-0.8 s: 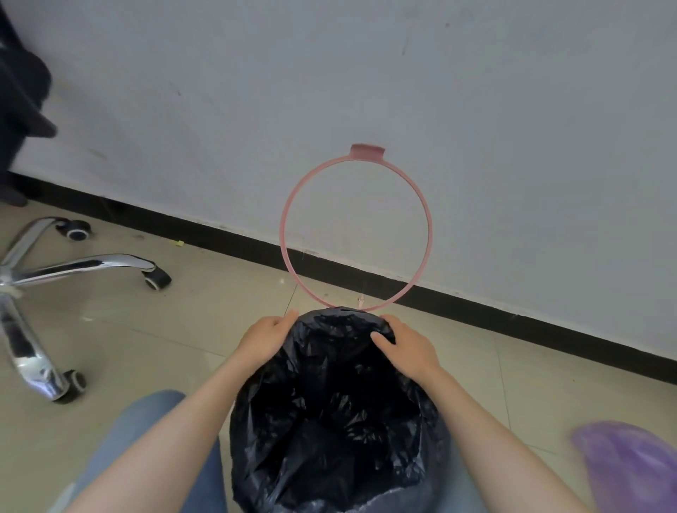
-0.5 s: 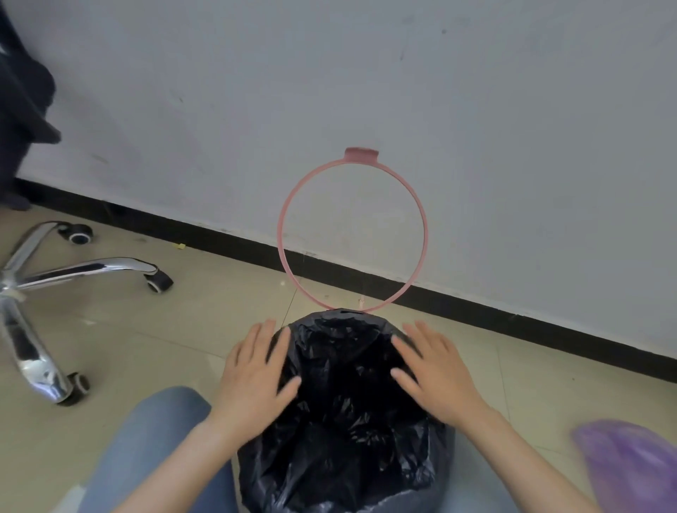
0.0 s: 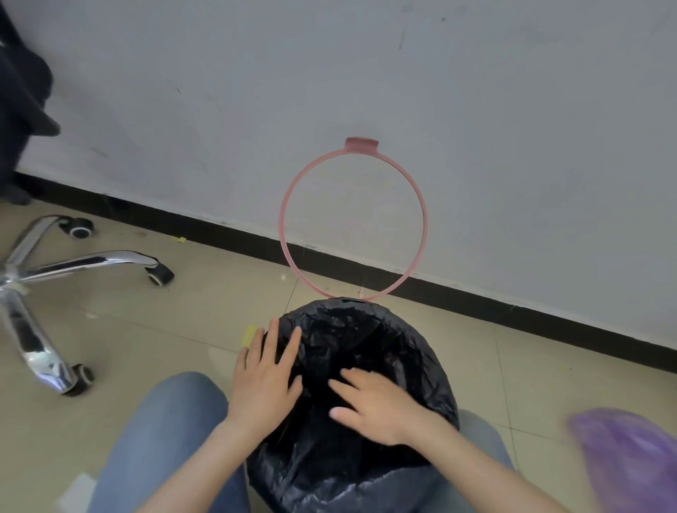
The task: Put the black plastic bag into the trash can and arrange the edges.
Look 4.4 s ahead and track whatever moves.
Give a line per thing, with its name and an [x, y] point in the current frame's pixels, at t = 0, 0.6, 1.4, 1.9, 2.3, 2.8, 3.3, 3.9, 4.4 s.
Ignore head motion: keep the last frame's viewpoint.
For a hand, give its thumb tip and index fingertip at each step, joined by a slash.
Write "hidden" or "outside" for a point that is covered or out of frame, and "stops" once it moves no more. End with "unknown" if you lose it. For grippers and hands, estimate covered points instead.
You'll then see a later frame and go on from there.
black plastic bag: [351, 407] [350, 409] [347, 410] [351, 404] [351, 394] [339, 394] [341, 395] [327, 342] [303, 306]
pink retaining ring: [353, 224] [353, 224] [353, 224] [353, 224] [358, 220] [345, 390] [340, 396] [324, 342] [300, 300]
round trash can: [351, 415] [350, 416] [347, 417] [351, 409] [351, 399] [339, 402] [341, 401] [327, 348] [304, 314]
left hand: [294, 405]/[289, 347] [297, 374]/[280, 338] [302, 419]/[316, 382] [275, 370]/[243, 333] [261, 358]/[260, 330] [264, 352]/[255, 326] [268, 361]/[267, 339] [250, 324]/[240, 290] [257, 320]/[247, 293]
right hand: [324, 405]/[331, 377] [308, 440]/[312, 415] [335, 476]/[337, 466] [392, 262]/[394, 245] [414, 233]/[408, 241] [393, 408]/[373, 400] outside/[337, 494] [335, 451]/[345, 438] [329, 405]/[327, 368]

